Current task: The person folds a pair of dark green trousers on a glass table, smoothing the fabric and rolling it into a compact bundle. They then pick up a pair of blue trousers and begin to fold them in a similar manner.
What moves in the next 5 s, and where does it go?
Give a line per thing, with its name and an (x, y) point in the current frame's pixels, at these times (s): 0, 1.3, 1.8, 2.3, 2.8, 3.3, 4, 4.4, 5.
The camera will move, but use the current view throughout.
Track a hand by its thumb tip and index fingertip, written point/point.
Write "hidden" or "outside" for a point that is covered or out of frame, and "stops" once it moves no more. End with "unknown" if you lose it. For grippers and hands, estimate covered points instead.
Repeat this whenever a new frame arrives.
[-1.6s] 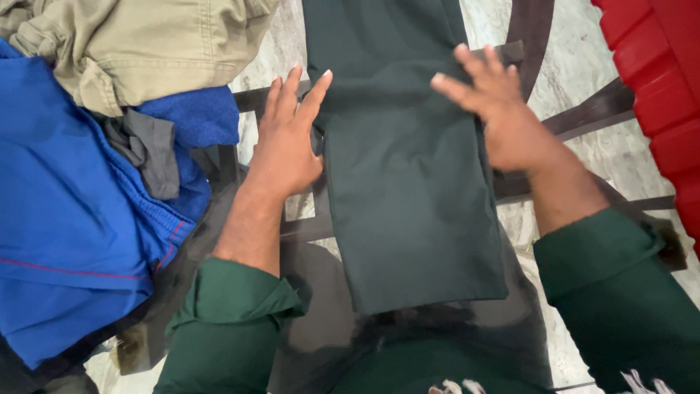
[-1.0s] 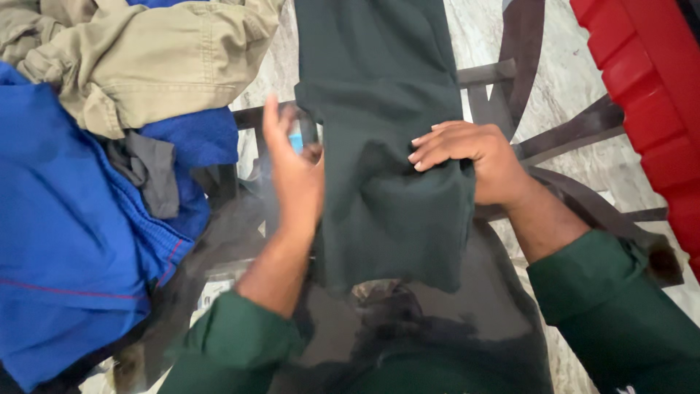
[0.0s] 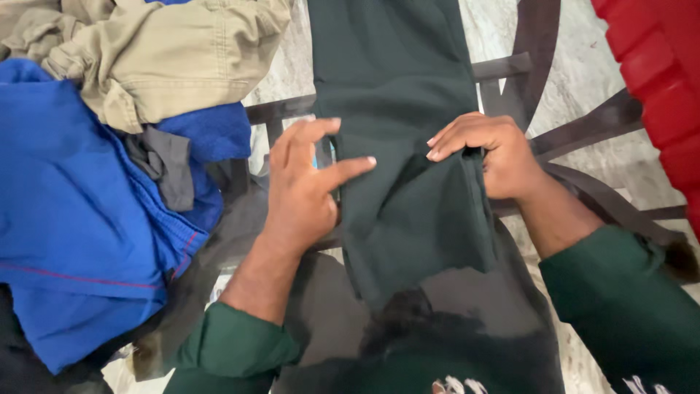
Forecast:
dark green trousers: (402, 137) (394, 182) (406, 179) (405, 162) (405, 156) (403, 157) (397, 154) (396, 159) (397, 171)
left hand: (334, 177)/(367, 159) (329, 346)/(369, 329) (409, 152)/(391, 106) (411, 170)/(397, 125) (405, 169)/(389, 127) (363, 146)/(341, 110) (337, 131)/(316, 102) (343, 137)/(317, 105) (323, 145)/(313, 143)
right hand: (438, 173)/(439, 156) (543, 366)/(493, 331) (446, 91)/(447, 82) (425, 63)/(440, 74) (459, 47)/(457, 59) (440, 83)/(448, 60) (458, 108)/(456, 101) (461, 105)/(463, 100) (450, 150)/(457, 119)

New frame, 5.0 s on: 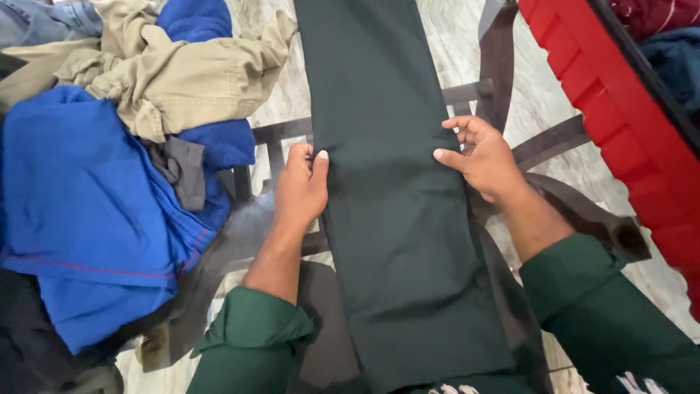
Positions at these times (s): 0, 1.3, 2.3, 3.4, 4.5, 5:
dark green trousers: (392, 175) (394, 193) (393, 187) (390, 170) (387, 152) (385, 150)
left hand: (325, 153)/(316, 152) (320, 215)/(308, 161) (342, 249)/(366, 194) (348, 259)/(327, 273) (341, 262)/(335, 174) (342, 237)/(315, 183)
right hand: (438, 155)/(443, 129) (478, 177)/(472, 125) (480, 219)/(422, 186) (476, 255)/(463, 251) (460, 209)/(446, 202) (454, 207)/(457, 157)

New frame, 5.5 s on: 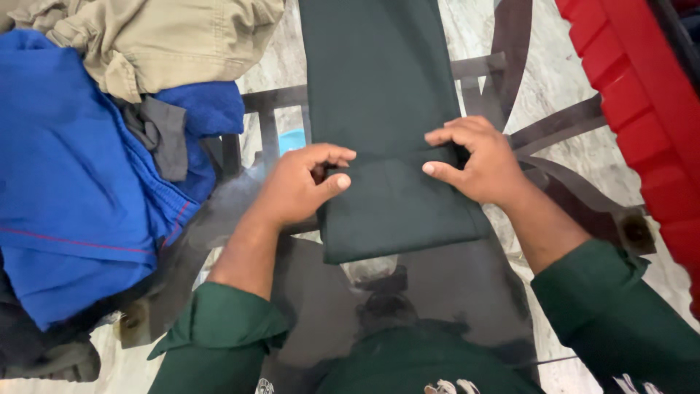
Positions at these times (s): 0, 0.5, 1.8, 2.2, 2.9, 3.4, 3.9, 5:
dark green trousers: (388, 131) (393, 132) (393, 131) (393, 131) (390, 129) (394, 121) stops
left hand: (348, 182)/(351, 156) (350, 186)/(349, 153) (317, 180)/(317, 122) (315, 178)/(315, 124) (305, 169)/(321, 126) (343, 218)/(355, 131) (332, 192)/(348, 125) (359, 197)/(369, 174)
right hand: (428, 169)/(432, 140) (442, 157)/(452, 150) (473, 150)/(468, 106) (474, 176)/(449, 119) (452, 196)/(433, 172) (461, 183)/(446, 147) (466, 150)/(454, 129) (463, 199)/(442, 156)

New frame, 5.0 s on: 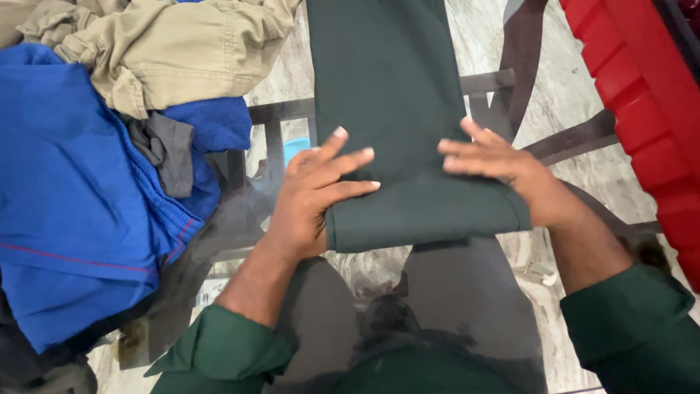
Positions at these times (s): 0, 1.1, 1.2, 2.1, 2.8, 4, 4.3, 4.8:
dark green trousers: (399, 131) (396, 115) (395, 116) (398, 132) (393, 129) (402, 161) (409, 166) (415, 168)
left hand: (364, 209)/(375, 186) (343, 175)/(340, 152) (342, 175)/(337, 158) (335, 170)/(325, 150) (382, 241)/(377, 164) (359, 191)/(355, 159) (352, 160)/(337, 124) (354, 176)/(339, 142)
right hand: (468, 211)/(447, 168) (486, 140)/(472, 129) (489, 136)/(475, 127) (481, 134)/(481, 122) (427, 218)/(426, 147) (462, 115)/(473, 100) (456, 111)/(472, 105) (482, 92)/(493, 101)

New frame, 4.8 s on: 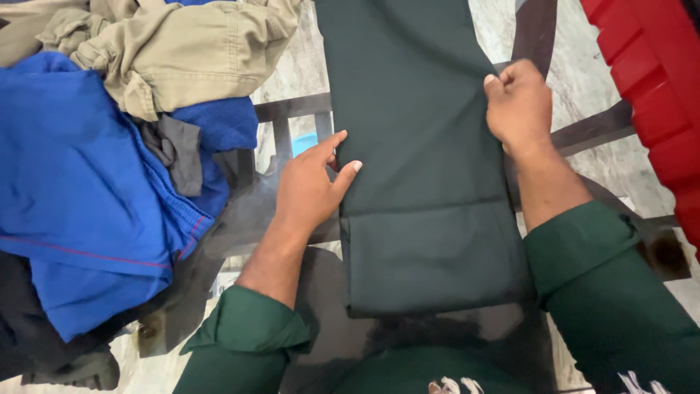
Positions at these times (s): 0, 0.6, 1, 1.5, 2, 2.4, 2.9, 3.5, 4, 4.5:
dark green trousers: (419, 159) (415, 158) (415, 164) (413, 163) (416, 167) (403, 150) (403, 150) (394, 166) (392, 165) (381, 154)
left hand: (357, 167)/(342, 134) (367, 177)/(362, 138) (376, 205)/(370, 161) (364, 294)/(373, 222) (339, 316)/(369, 281) (320, 202)/(316, 215) (341, 219)/(337, 193) (332, 252)/(329, 232) (332, 254)/(330, 221) (318, 191)/(285, 141)
right hand: (490, 78)/(501, 87) (445, 101)/(461, 60) (408, 151)/(410, 102) (440, 180)/(436, 138) (513, 276)/(483, 220) (562, 294)/(471, 199) (471, 202)/(458, 168) (424, 111)/(447, 58) (411, 115)/(425, 49) (443, 133)/(438, 86)

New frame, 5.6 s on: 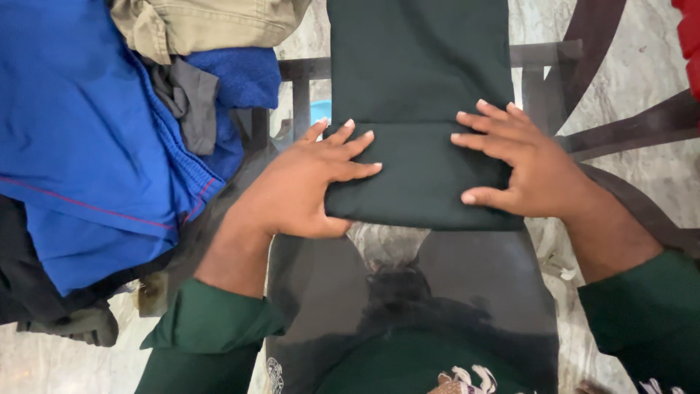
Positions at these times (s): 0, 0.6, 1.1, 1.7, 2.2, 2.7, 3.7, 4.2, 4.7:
dark green trousers: (422, 131) (427, 121) (430, 109) (432, 124) (423, 110) (424, 107) (416, 107) (433, 104) (425, 97)
left hand: (344, 228)/(377, 170) (351, 147)/(347, 134) (363, 179)/(364, 123) (351, 146)/(348, 99) (352, 135)/(314, 78) (378, 184)/(364, 98) (343, 143)/(343, 137) (367, 178)/(348, 116) (345, 132)/(302, 65)
right hand: (465, 206)/(455, 141) (528, 248)/(468, 146) (505, 147)/(486, 132) (530, 182)/(505, 134) (495, 125)/(525, 79) (472, 167)/(508, 82) (534, 226)/(478, 121) (511, 131)/(512, 113) (502, 118)/(548, 54)

